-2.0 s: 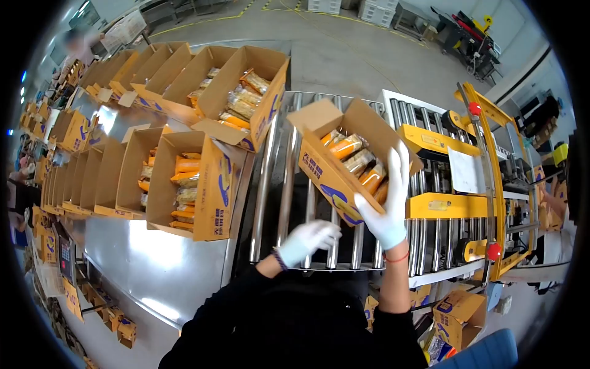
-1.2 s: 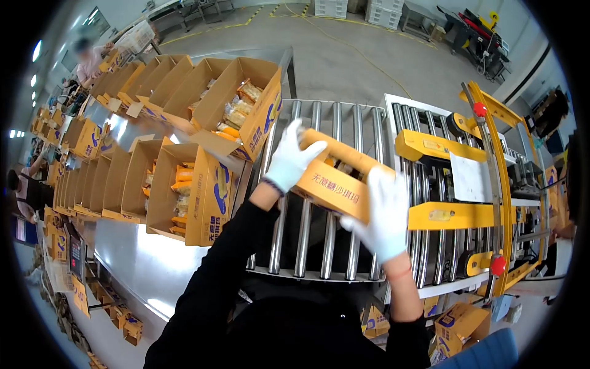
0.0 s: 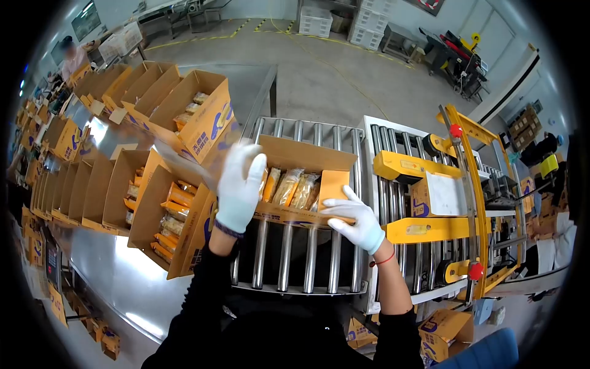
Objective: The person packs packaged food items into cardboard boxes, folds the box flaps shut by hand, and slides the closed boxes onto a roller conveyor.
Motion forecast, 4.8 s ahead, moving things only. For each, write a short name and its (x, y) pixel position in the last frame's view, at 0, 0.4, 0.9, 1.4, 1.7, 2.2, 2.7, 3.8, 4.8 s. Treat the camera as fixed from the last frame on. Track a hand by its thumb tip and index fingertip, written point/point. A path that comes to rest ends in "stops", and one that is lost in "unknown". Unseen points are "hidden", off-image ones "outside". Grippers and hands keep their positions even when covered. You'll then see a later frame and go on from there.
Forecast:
yellow cardboard snack box: (297, 186) (302, 183) (313, 187) (392, 194) (402, 208) hidden hidden hidden hidden
yellow cardboard snack box: (175, 220) (175, 220) (175, 220) (164, 218) (275, 216) (275, 212) (380, 188) hidden hidden
yellow cardboard snack box: (194, 115) (194, 115) (194, 115) (194, 115) (194, 115) (194, 115) (194, 115) (290, 196) (390, 219)
yellow cardboard snack box: (127, 189) (127, 189) (127, 189) (127, 189) (127, 189) (127, 189) (127, 189) (127, 189) (227, 200)
left hand: (263, 166)/(251, 148) (289, 190)/(280, 180) (296, 167)/(288, 160) (212, 221)/(201, 206) (266, 244)/(261, 230) (256, 193)/(241, 179) (342, 202)/(335, 187) (289, 168)/(276, 160) (266, 228)/(266, 217)
right hand: (328, 228)/(322, 215) (334, 214)/(323, 209) (335, 223)/(344, 181) (365, 200)/(387, 172) (304, 259)/(298, 225) (306, 235)/(308, 193) (341, 200)/(360, 162) (323, 212)/(326, 171) (328, 219)/(350, 174)

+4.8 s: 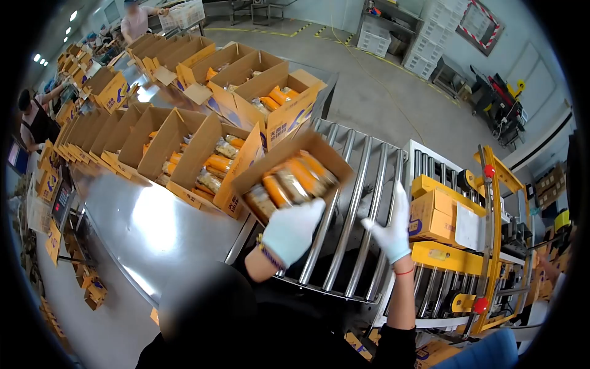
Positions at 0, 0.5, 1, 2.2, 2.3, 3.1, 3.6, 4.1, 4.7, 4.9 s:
yellow cardboard snack box: (291, 180) (340, 189) (340, 191) (450, 225) (450, 225) hidden hidden hidden hidden hidden
yellow cardboard snack box: (218, 164) (218, 164) (218, 164) (327, 196) (328, 192) (421, 197) (448, 214) (448, 214) hidden hidden
yellow cardboard snack box: (279, 103) (279, 103) (279, 103) (279, 103) (279, 103) (279, 103) (345, 159) (340, 181) (399, 192) (426, 204)
left hand: (315, 217)/(317, 207) (322, 176)/(326, 173) (322, 162)/(313, 154) (277, 176)/(278, 172) (304, 194)/(298, 178) (383, 202)/(374, 174) (332, 190)/(326, 184) (326, 173)/(319, 160) (379, 176)/(370, 160) (371, 182)/(368, 166)
right hand: (367, 224)/(396, 186) (357, 225)/(361, 194) (357, 232)/(372, 193) (334, 246)/(333, 227) (340, 232)/(337, 226) (380, 213)/(406, 184) (390, 227)/(405, 205) (360, 209)/(366, 184) (378, 215)/(397, 177) (392, 207)/(414, 179)

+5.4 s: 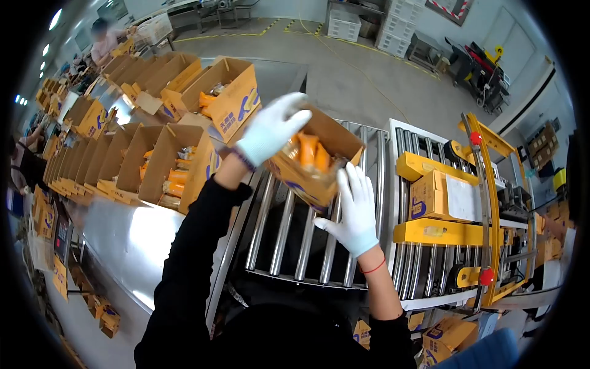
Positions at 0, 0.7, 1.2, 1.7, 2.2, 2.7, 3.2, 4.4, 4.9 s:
yellow cardboard snack box: (313, 157) (327, 169) (414, 187) (435, 200) hidden hidden hidden hidden hidden
yellow cardboard snack box: (223, 97) (223, 97) (223, 97) (262, 120) (362, 138) (362, 156) (419, 192) hidden hidden
yellow cardboard snack box: (179, 170) (179, 170) (179, 170) (179, 170) (179, 170) (179, 170) (196, 195) (298, 193) (408, 192)
left hand: (302, 116)/(297, 106) (311, 133)/(305, 129) (319, 164)/(312, 148) (309, 109)/(298, 115) (331, 136)/(325, 126) (355, 144)/(340, 133) (218, 154)/(228, 134) (277, 158)/(279, 147) (315, 190)/(313, 172)
right hand: (325, 214)/(340, 173) (344, 206)/(357, 169) (387, 192)/(398, 165) (346, 217)/(347, 194) (358, 170)/(359, 159) (374, 199)/(384, 161) (397, 210)/(417, 179) (310, 241)/(324, 201) (381, 196)/(383, 179)

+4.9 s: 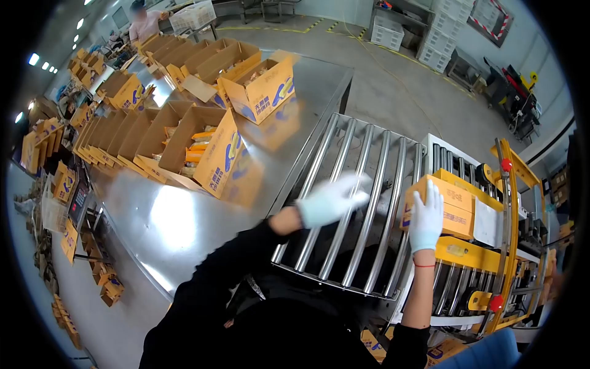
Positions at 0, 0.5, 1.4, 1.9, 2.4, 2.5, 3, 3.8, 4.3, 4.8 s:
yellow cardboard snack box: (442, 208) (459, 216) hidden hidden hidden hidden hidden hidden hidden hidden
yellow cardboard snack box: (201, 149) (265, 163) (387, 186) (463, 210) (478, 218) (478, 218) hidden hidden hidden hidden
yellow cardboard snack box: (261, 89) (261, 89) (261, 89) (313, 107) (364, 178) (374, 175) (385, 183) (466, 219) hidden hidden
yellow cardboard snack box: (223, 69) (223, 69) (223, 69) (223, 69) (223, 69) (223, 69) (223, 69) (336, 144) (398, 173) (376, 169)
left hand: (358, 193)/(358, 175) (257, 200)/(260, 191) (360, 167)/(353, 155) (325, 122)/(313, 119) (326, 144)/(332, 141) (345, 157)/(346, 154) (363, 155)/(363, 149) (323, 124)/(318, 110) (323, 129)/(321, 126) (357, 147)/(353, 137)
right hand: (415, 208)/(418, 192) (349, 222)/(367, 184) (386, 225)/(409, 186) (417, 211)/(422, 190) (365, 219)/(367, 203) (371, 212)/(374, 199) (381, 218)/(403, 184) (389, 231)/(400, 208) (359, 215)/(364, 194) (374, 217)/(397, 181)

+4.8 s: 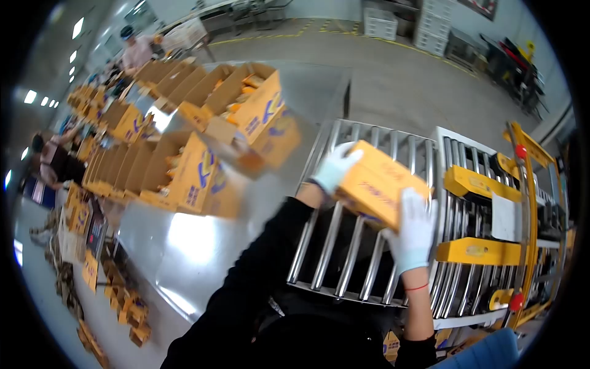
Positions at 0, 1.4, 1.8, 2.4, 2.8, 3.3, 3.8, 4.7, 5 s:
yellow cardboard snack box: (182, 172) (301, 228) (297, 227) (303, 218) (427, 204) (481, 214) (495, 223) hidden hidden
yellow cardboard snack box: (244, 101) (244, 101) (244, 101) (244, 101) (244, 101) (249, 100) (277, 124) (296, 145) (279, 172)
left hand: (362, 155)/(357, 144) (270, 239)/(269, 229) (286, 217)/(282, 205) (255, 189)/(254, 178) (388, 199)/(386, 184) (253, 117)/(245, 115) (281, 118)/(269, 106) (297, 146)/(301, 144) (245, 199)/(258, 191)
right hand: (386, 228)/(407, 189) (320, 272)/(306, 247) (323, 272)/(314, 251) (321, 249)/(335, 222) (400, 227)/(423, 188) (455, 210)/(453, 197) (384, 249)/(389, 231) (329, 148)/(336, 135) (271, 156)/(269, 141)

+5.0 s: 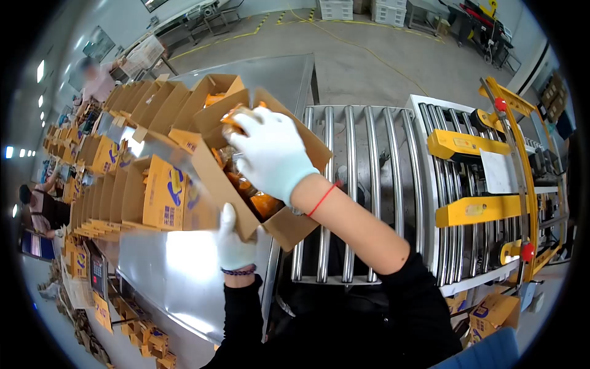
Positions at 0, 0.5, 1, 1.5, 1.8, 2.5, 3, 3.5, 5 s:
yellow cardboard snack box: (258, 171) (288, 221) (289, 224) (274, 223) (274, 223) (274, 223) (274, 223) (274, 223) (271, 228)
orange wrapped snack bar: hidden (302, 218) (336, 215) (316, 204) (305, 206) (300, 215) stops
orange wrapped snack bar: hidden (246, 243) (256, 233) (253, 240) (206, 244) (268, 215) (269, 204) (275, 200) (275, 200)
orange wrapped snack bar: hidden (279, 246) (279, 246) (279, 246) (279, 246) (291, 217) (292, 198) (292, 198) hidden
orange wrapped snack bar: hidden (224, 207) (224, 207) (224, 207) (224, 207) (224, 207) (228, 193) (237, 196) (242, 212)
left hand: (229, 206)/(241, 194) (306, 266)/(312, 255) (269, 241)/(251, 219) (253, 248)/(246, 242) (201, 261)/(196, 258) (275, 258)/(274, 249) (260, 202)/(241, 183) (242, 196)/(233, 180) (230, 236)/(226, 218)
right hand: (245, 157)/(240, 141) (319, 231)/(316, 200) (331, 230)/(333, 214) (324, 237)/(317, 225) (300, 240)/(305, 223) (290, 226)/(307, 226) (270, 238)/(268, 228) (262, 218)/(260, 210) (329, 226)/(317, 220)

